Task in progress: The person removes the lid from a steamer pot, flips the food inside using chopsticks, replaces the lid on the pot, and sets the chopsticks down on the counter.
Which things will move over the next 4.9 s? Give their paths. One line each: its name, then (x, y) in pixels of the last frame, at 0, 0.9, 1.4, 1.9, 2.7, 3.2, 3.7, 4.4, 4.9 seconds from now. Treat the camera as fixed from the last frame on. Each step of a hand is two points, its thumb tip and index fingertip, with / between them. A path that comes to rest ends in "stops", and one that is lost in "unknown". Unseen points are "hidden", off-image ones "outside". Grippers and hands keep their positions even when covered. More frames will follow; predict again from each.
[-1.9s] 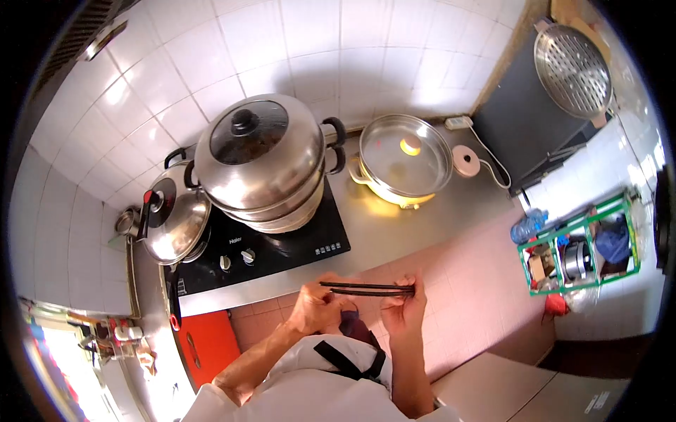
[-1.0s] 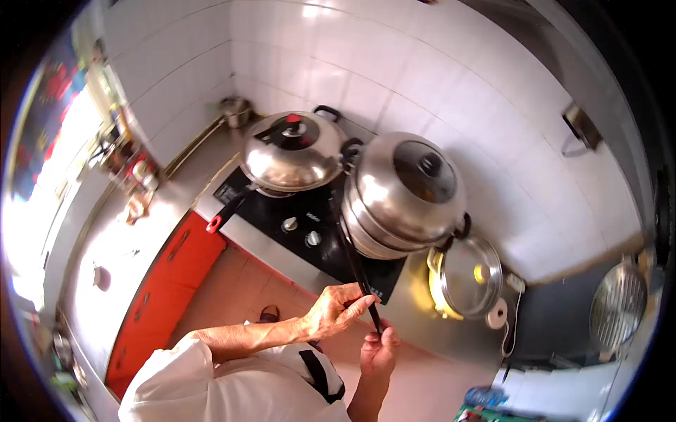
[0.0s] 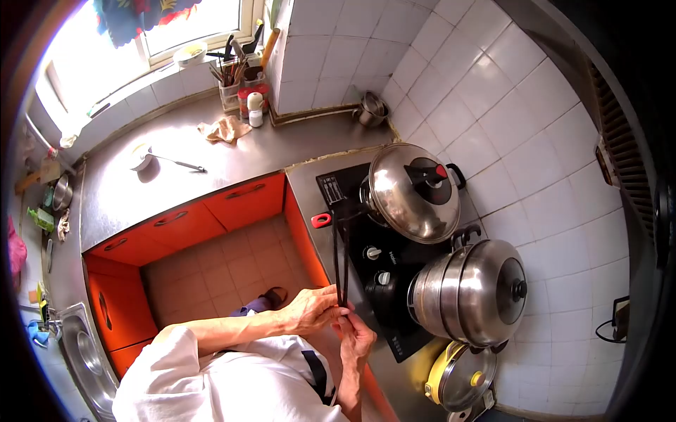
pair of dark chopsticks: (341, 268) (351, 355) (359, 360) (265, 205) (218, 156) (221, 152) stops
left hand: (346, 312)/(348, 306) (353, 325)/(374, 312) (360, 321)/(370, 311) (282, 220)/(285, 212) (237, 164)/(238, 167) (226, 164)/(220, 161) (233, 263)/(232, 267) (275, 259)/(277, 261) (288, 279)/(287, 276)
right hand: (342, 317)/(346, 306) (360, 310)/(367, 303) (373, 316)/(392, 301) (355, 338)/(355, 334) (334, 360)/(334, 359) (326, 367)/(328, 365) (333, 370)/(333, 367) (325, 378)/(328, 381) (318, 387)/(323, 389)

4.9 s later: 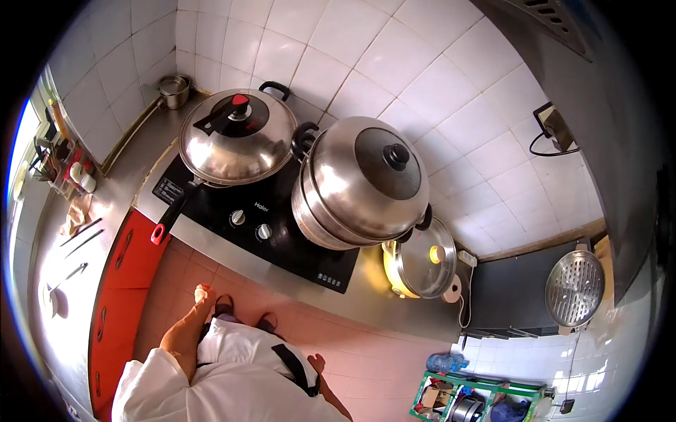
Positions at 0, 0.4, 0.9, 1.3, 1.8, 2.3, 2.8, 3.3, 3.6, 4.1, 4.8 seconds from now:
left hand: (210, 289)/(208, 287) (199, 302)/(199, 303) (196, 321)/(196, 323) (231, 303)/(233, 305) (250, 315)/(252, 317) (326, 342)/(324, 341) (333, 323)/(330, 324) (338, 342)/(331, 335) (347, 357)/(343, 356) (354, 386)/(353, 389) (340, 415)/(340, 415)
right hand: (309, 357)/(316, 355) (301, 352)/(309, 349) (319, 350)/(315, 353) (303, 391)/(312, 392) (333, 396)/(340, 399) (343, 415)/(345, 417) (370, 398)/(365, 405) (426, 371)/(428, 374) (461, 342)/(458, 342) (456, 336)/(452, 336) (449, 331)/(448, 329)

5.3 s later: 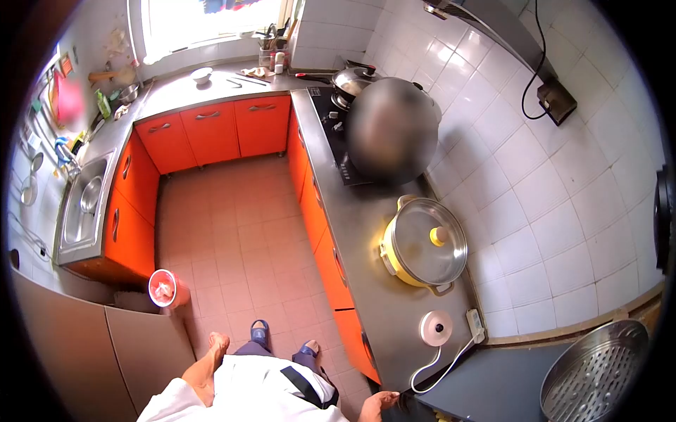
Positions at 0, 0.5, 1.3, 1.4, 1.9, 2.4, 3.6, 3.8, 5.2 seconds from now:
left hand: (222, 333)/(224, 336) (230, 323)/(235, 325) (228, 328)/(232, 333) (233, 331)/(232, 331) (238, 328)/(236, 327) (234, 326)/(237, 328) (236, 325)/(241, 328) (243, 330)/(243, 332) (241, 327)/(244, 330)

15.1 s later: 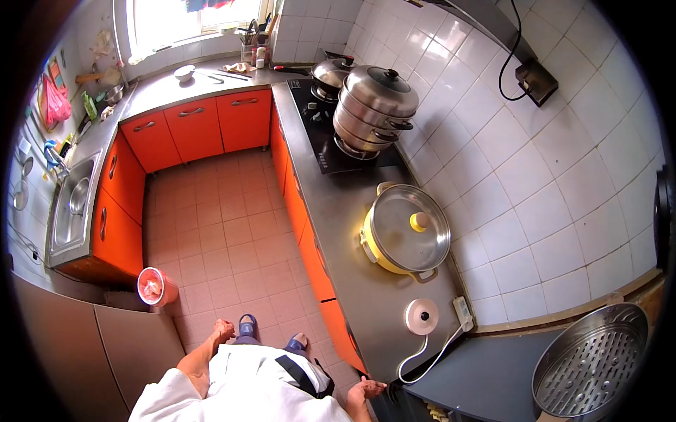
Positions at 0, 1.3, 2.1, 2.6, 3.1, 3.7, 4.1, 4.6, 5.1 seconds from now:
left hand: (229, 321)/(232, 326) (233, 325)/(234, 329) (240, 302)/(243, 308) (201, 317)/(207, 324) (205, 275)/(208, 278) (273, 185)/(275, 183) (268, 160)/(271, 158) (263, 152)/(267, 153) (277, 148)/(280, 150)
right hand: (381, 381)/(379, 384) (374, 364)/(376, 368) (374, 381)/(369, 382) (309, 297)/(301, 303) (270, 256)/(268, 255) (262, 155)/(260, 157) (264, 134)/(263, 140) (267, 125)/(267, 128) (282, 125)/(283, 126)

